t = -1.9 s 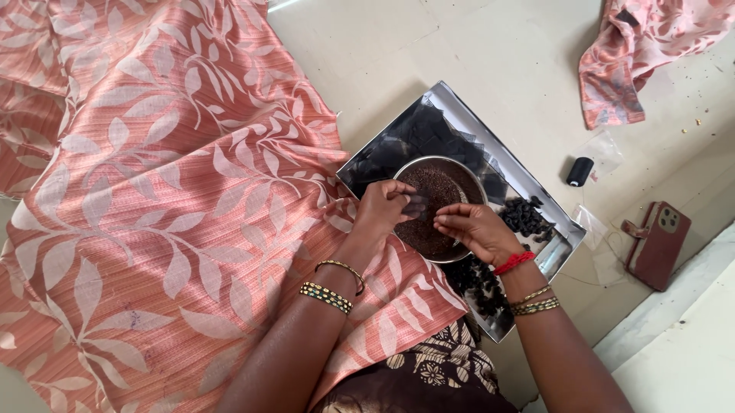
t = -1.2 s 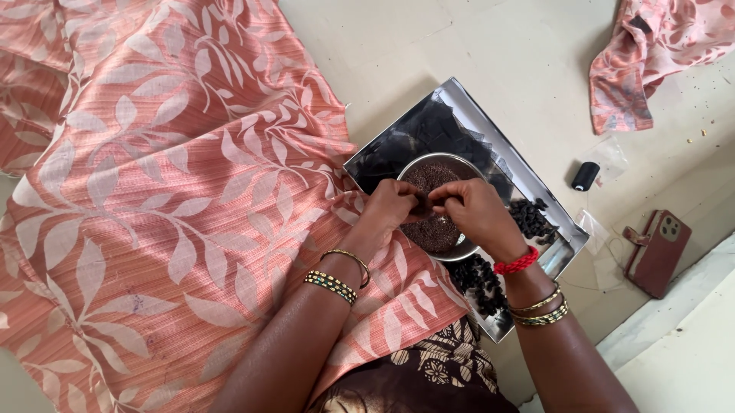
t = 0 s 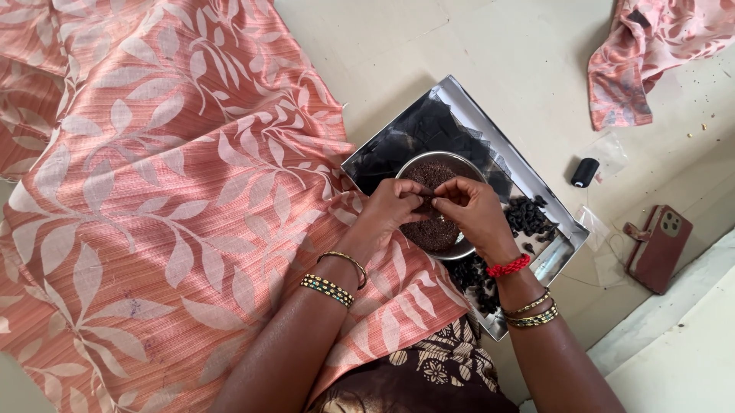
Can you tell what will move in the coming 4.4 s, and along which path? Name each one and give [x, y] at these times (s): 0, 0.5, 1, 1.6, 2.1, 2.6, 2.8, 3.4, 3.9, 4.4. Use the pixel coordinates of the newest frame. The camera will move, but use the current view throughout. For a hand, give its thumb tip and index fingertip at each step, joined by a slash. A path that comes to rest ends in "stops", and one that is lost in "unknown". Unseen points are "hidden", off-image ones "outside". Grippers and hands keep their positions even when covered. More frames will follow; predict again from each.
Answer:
left hand: [423, 197]/[432, 195] [420, 192]/[428, 189] [423, 192]/[428, 189] [418, 190]/[421, 183] [425, 194]/[426, 186] [418, 198]/[422, 194] stops
right hand: [434, 202]/[435, 197] [447, 198]/[446, 190] [442, 198]/[440, 192] [441, 197]/[438, 195] [449, 200]/[444, 195] [444, 203]/[441, 195] [441, 205]/[436, 199] [450, 198]/[442, 198] [451, 199]/[440, 195] [442, 212]/[437, 192]

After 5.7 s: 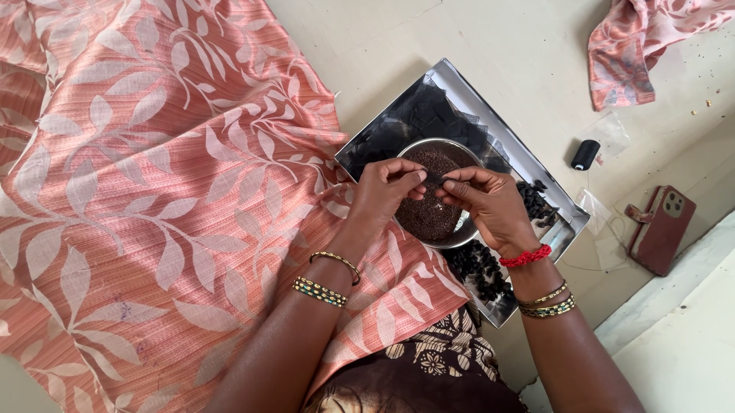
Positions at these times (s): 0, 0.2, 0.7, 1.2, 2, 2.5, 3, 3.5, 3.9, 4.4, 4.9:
left hand: [423, 172]/[426, 172] [424, 176]/[425, 174] [430, 176]/[428, 174] [428, 177]/[427, 175] [429, 182]/[436, 171] [431, 182]/[433, 179] [431, 185]/[432, 180] [431, 184]/[439, 177] [430, 181]/[435, 175] [430, 182]/[436, 176] [440, 195]/[442, 188]
right hand: [452, 183]/[448, 176] [448, 185]/[445, 176] [440, 181]/[436, 174] [436, 183]/[432, 176] [441, 181]/[435, 177] [440, 184]/[436, 177] [436, 187]/[429, 177] [443, 181]/[439, 176] [439, 189]/[435, 177] [439, 189]/[436, 180] [453, 180]/[448, 180]

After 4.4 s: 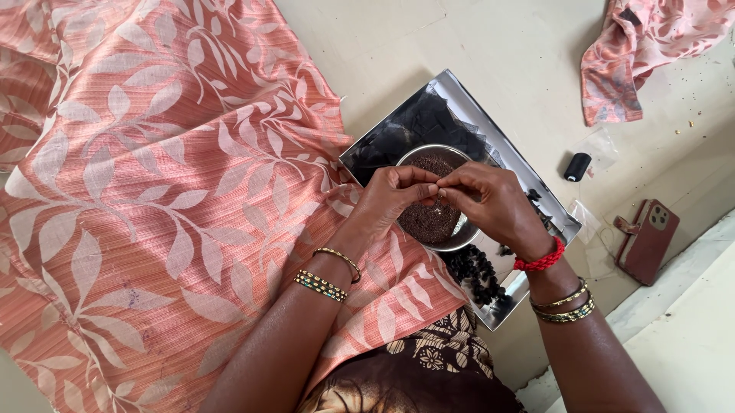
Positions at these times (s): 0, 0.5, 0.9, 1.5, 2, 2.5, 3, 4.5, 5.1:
small black mesh fabric square: [438, 186] [447, 191] [443, 185] [443, 186] [443, 185] [442, 188] [439, 188] [526, 203] hidden
left hand: [435, 187]/[440, 182] [444, 200]/[446, 194] [433, 175]/[439, 177] [437, 192]/[440, 184] [428, 172]/[439, 183] [435, 192]/[440, 184] [433, 186]/[439, 189] [429, 218]/[428, 211] [407, 208]/[406, 205]
right hand: [445, 194]/[441, 186] [456, 186]/[451, 186] [449, 193]/[448, 187] [448, 192]/[443, 188] [451, 189]/[450, 184] [447, 191]/[444, 187] [443, 194]/[442, 188] [529, 206]/[526, 202] [387, 162]/[384, 149]

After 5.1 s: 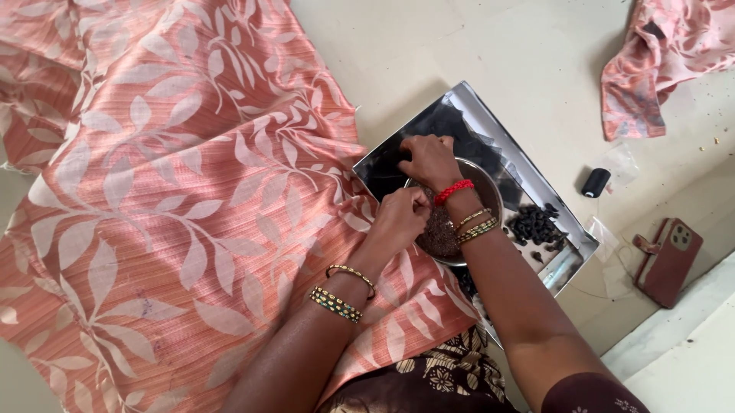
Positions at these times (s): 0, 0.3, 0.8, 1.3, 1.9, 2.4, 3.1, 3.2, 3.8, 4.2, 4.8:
small black mesh fabric square: hidden hidden [402, 143] [427, 165] [416, 143] [445, 109] [449, 103] [454, 98] [455, 98] [406, 138] [416, 184]
left hand: [424, 211]/[424, 208] [423, 202]/[423, 203] [421, 208]/[420, 208] [430, 168]/[412, 160] [396, 165]/[394, 167] [393, 168]/[386, 156] [393, 164]/[393, 156] [394, 165]/[394, 157] [396, 157]/[396, 147] [412, 148]/[398, 131] [415, 176]/[416, 171]
right hand: [404, 164]/[402, 151] [424, 145]/[420, 139] [404, 141]/[400, 136] [434, 170]/[434, 162] [425, 149]/[425, 144] [430, 111]/[459, 90] [450, 100]/[453, 97] [459, 95]/[462, 90] [460, 97]/[461, 90] [420, 134]/[416, 128] [434, 241]/[429, 224]

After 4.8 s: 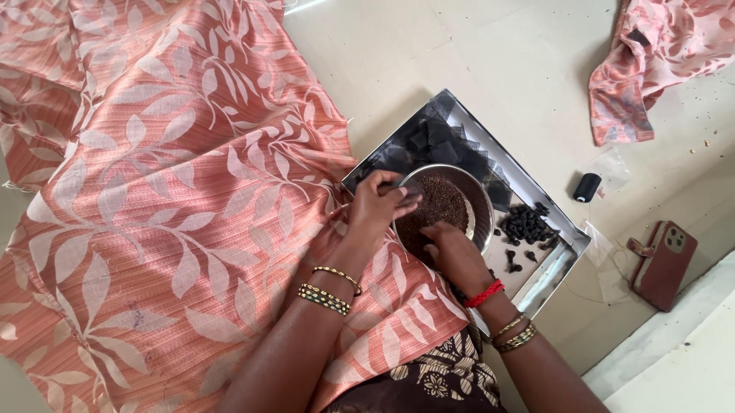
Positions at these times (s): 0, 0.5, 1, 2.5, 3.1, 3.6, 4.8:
small black mesh fabric square: [405, 194] [420, 209] [426, 217] [432, 214] [429, 213] [427, 212] [430, 203]
left hand: [404, 187]/[405, 181] [415, 207]/[424, 202] [418, 216]/[430, 213] [425, 212]/[428, 209] [423, 208]/[424, 206] [423, 207]/[421, 204] [423, 196]/[428, 193]
right hand: [425, 250]/[421, 233] [443, 237]/[439, 231] [454, 214]/[441, 213] [444, 212]/[444, 208] [437, 213]/[434, 204] [436, 217]/[434, 208] [442, 211]/[436, 202]

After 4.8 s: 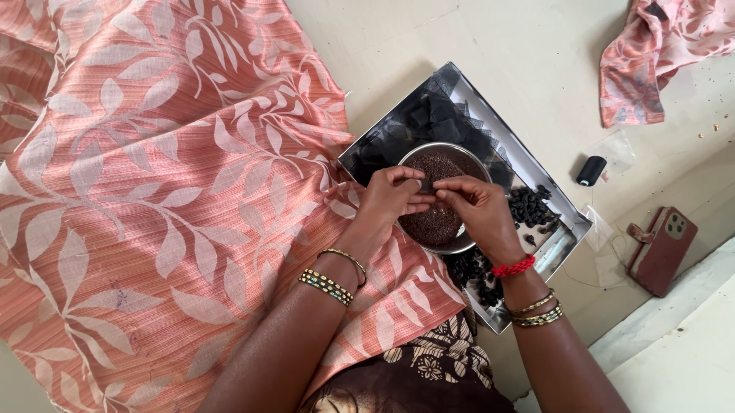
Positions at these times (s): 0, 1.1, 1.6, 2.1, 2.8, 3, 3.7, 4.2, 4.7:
left hand: [420, 179]/[426, 176] [424, 189]/[425, 183] [434, 184]/[422, 181] [421, 188]/[421, 187] [427, 197]/[426, 200] [424, 194]/[424, 197] [421, 194]/[427, 193] [423, 194]/[430, 192] [426, 191]/[430, 188]

